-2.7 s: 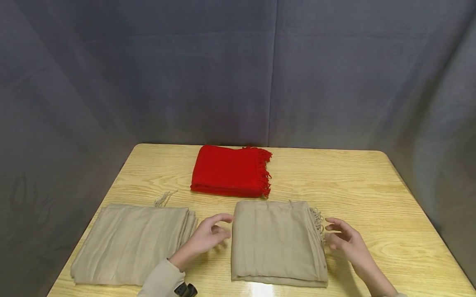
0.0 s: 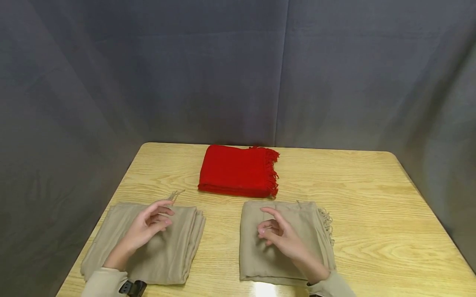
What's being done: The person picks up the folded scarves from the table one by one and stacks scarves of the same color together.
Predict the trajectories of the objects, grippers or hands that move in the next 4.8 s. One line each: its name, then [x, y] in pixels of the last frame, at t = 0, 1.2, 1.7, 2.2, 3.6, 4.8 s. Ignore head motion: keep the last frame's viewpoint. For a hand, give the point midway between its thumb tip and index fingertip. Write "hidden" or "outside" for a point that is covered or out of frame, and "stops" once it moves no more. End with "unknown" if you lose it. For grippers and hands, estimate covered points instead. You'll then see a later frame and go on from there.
left hand: [178, 208] [145, 206] [135, 204] [122, 208] [127, 216] [131, 211]
right hand: [260, 215] [221, 220] [209, 216] [199, 219] [185, 223] [186, 227]

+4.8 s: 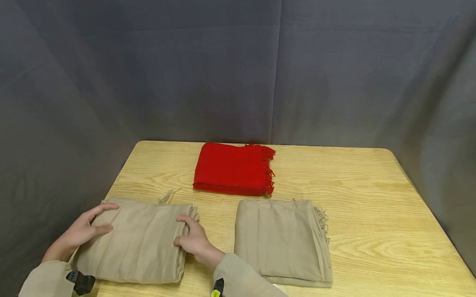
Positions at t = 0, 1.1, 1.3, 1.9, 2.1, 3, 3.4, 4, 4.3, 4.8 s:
large folded beige scarf: [137, 242] [143, 230] [146, 228] [153, 225] [155, 224] [168, 218] [174, 214] [183, 211] [187, 208] hidden
left hand: [125, 210] [125, 202] [127, 201] [131, 200] [132, 200] [141, 197] [147, 195] [153, 194] [157, 193] unknown
right hand: [180, 226] [186, 212] [188, 210] [195, 206] [197, 204] [209, 195] [215, 191] [221, 186] [225, 185] unknown

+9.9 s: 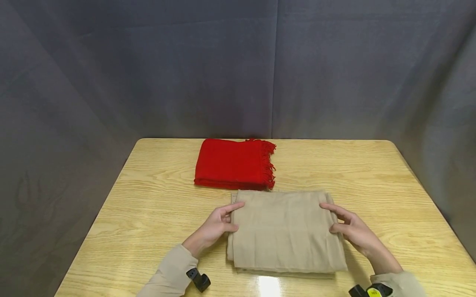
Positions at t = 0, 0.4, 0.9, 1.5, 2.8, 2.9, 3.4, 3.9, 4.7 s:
left hand: [243, 212] [242, 215] [241, 216] [248, 217] [251, 217] [251, 216] [253, 215] [255, 214] [256, 212]
right hand: [319, 212] [321, 217] [321, 218] [318, 220] [313, 221] [314, 221] [317, 220] [320, 216] [321, 214]

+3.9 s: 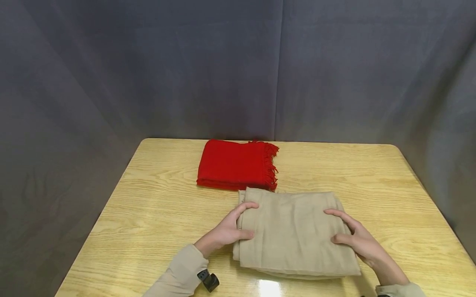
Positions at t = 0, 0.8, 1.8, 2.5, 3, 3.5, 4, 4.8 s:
large folded beige scarf: [295, 233] [295, 230] [302, 225] [310, 219] [314, 214] [319, 208] [322, 203] [328, 192]
folded beige scarf with side fringe: [295, 276] [295, 274] hidden hidden [313, 255] [319, 250] [322, 244] [328, 232]
left hand: [257, 215] [258, 214] [263, 209] [270, 203] [276, 197] [280, 192] [284, 187] [290, 178]
right hand: [322, 220] [323, 217] [330, 213] [336, 207] [340, 204] [345, 199] [350, 195] [355, 186]

